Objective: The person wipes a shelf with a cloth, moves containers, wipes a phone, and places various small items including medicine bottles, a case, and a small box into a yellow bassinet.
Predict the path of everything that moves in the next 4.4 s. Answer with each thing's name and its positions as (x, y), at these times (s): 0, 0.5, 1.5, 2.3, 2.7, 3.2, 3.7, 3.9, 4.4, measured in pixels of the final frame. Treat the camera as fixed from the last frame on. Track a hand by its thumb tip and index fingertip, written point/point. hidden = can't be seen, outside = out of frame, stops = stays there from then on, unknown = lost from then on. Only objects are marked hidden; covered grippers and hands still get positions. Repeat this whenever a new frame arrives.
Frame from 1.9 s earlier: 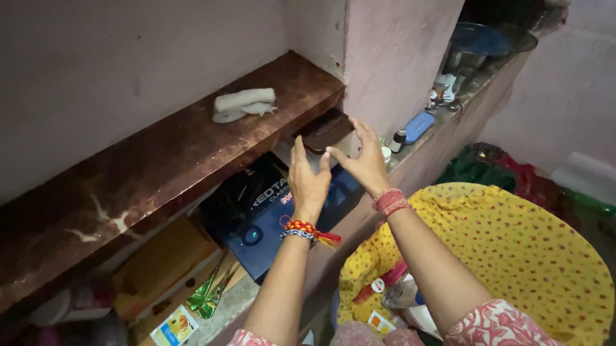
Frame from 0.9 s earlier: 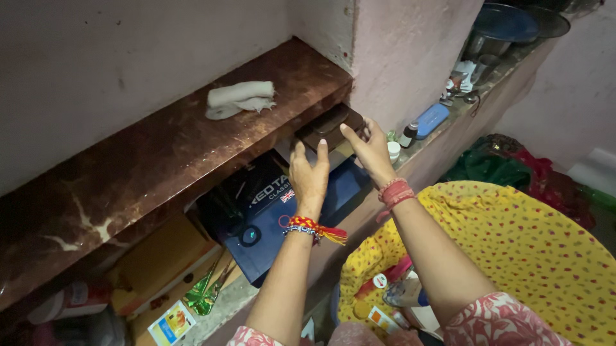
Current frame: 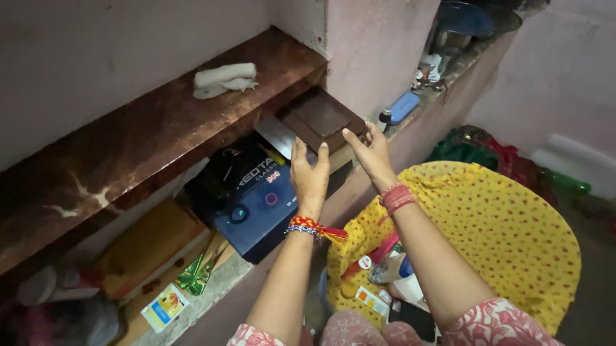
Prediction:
clear box with brown lid and transparent phone case: (321, 121) (336, 134) (405, 166) (437, 188) (434, 195) (431, 195) (440, 191) (442, 192) (440, 201)
left hand: (323, 145)/(305, 130) (340, 165)/(323, 149) (402, 201)/(390, 177) (427, 218)/(416, 193) (422, 225)/(406, 204) (422, 222)/(417, 202) (428, 216)/(420, 199) (429, 215)/(424, 199) (429, 226)/(420, 208)
right hand: (347, 131)/(352, 123) (366, 153)/(373, 145) (428, 195)/(438, 184) (451, 218)/(464, 211) (448, 225)/(462, 219) (441, 224)/(454, 220) (448, 218)/(460, 215) (448, 218)/(462, 215) (447, 227)/(461, 225)

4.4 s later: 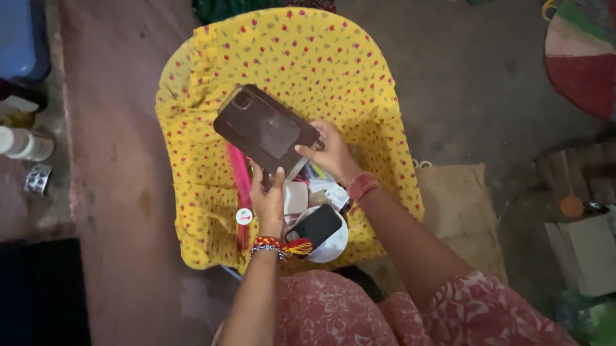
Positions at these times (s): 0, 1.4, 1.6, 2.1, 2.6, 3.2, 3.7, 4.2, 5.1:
clear box with brown lid and transparent phone case: (266, 130) (288, 149) (290, 148) (294, 142) (301, 135) (297, 134) (290, 141) (313, 162) (313, 162)
left hand: (283, 171)/(257, 155) (310, 174)/(288, 170) (305, 170)/(278, 169) (306, 159)/(275, 152) (309, 155)/(279, 146) (297, 150)/(277, 137) (274, 159)/(257, 134) (227, 204)/(193, 182) outside
right hand: (299, 150)/(308, 128) (317, 153)/(321, 134) (318, 151)/(323, 128) (318, 156)/(324, 131) (309, 156)/(312, 131) (299, 151)/(298, 128) (296, 162)/(292, 136) (255, 194)/(243, 165) (133, 343)/(92, 311)

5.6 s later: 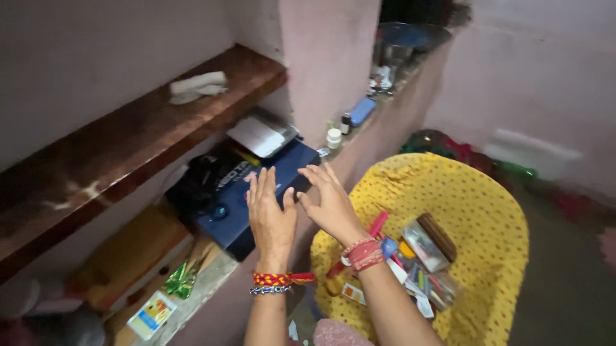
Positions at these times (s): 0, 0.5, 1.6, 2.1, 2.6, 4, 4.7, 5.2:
small jar with white lid: (34, 296) (34, 296) (34, 296) (34, 296) (34, 296) hidden hidden (67, 294)
left hand: (290, 190)/(270, 168) (228, 195)/(201, 174) (143, 203)/(99, 187) (100, 237)/(53, 226) (76, 291)/(23, 291) (65, 295)/(65, 305) (72, 300)/(57, 304) (75, 317)/(50, 310)
right hand: (301, 197)/(301, 171) (245, 199)/(242, 172) (184, 193)/(174, 163) (134, 221)/(123, 198) (107, 271)/(95, 255) (65, 295)/(64, 287) (59, 304)/(61, 301) (78, 307)/(81, 292)

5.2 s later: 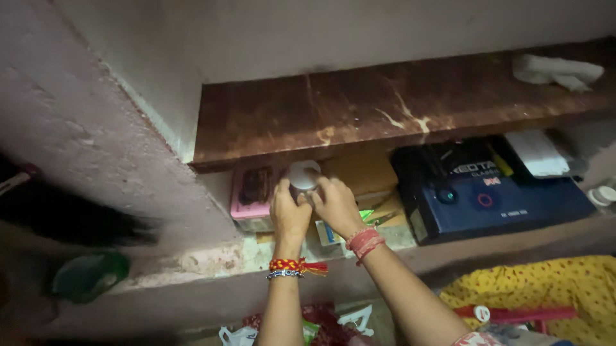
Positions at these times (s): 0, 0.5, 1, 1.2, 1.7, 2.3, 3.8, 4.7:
small jar with white lid: (304, 178) (344, 195) (430, 213) (485, 226) (599, 286) outside outside outside
left hand: (301, 198)/(289, 180) (336, 213)/(326, 182) (422, 236)/(415, 202) (470, 250)/(470, 213) (583, 307)/(590, 268) outside outside outside
right hand: (311, 194)/(317, 185) (348, 215)/(350, 189) (432, 238)/(439, 210) (487, 250)/(499, 224) (598, 312)/outside outside outside outside

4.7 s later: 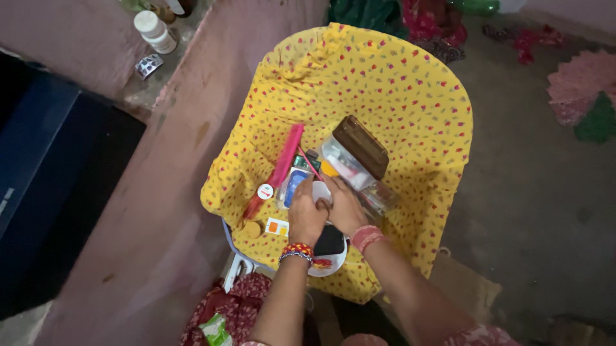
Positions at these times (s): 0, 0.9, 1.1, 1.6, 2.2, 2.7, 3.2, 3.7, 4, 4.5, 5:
left hand: (320, 200)/(310, 176) (281, 209)/(268, 180) (266, 214)/(248, 190) (197, 251)/(166, 228) (106, 328)/(56, 317) outside outside outside outside outside outside
right hand: (321, 200)/(323, 172) (291, 209)/(288, 184) (278, 211)/(273, 185) (210, 239)/(194, 213) (96, 330)/(66, 305) outside outside outside outside outside outside

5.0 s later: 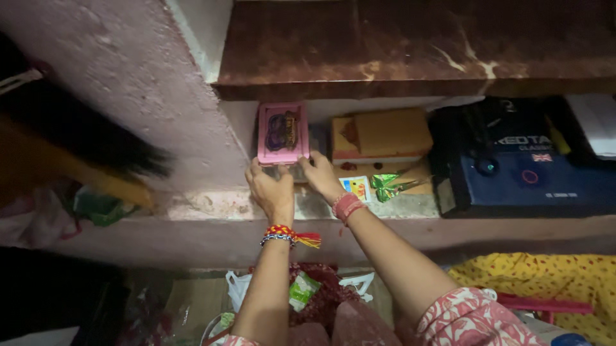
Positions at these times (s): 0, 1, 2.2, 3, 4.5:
clear box with pink printed lid: (283, 135) (294, 149) (406, 233) (514, 292) outside
left hand: (282, 165)/(255, 158) (287, 174)/(275, 173) (405, 264)/(389, 259) (505, 315)/(485, 304) outside
right hand: (300, 156)/(307, 157) (316, 167)/(317, 161) (426, 257)/(422, 244) (523, 323)/(518, 313) outside

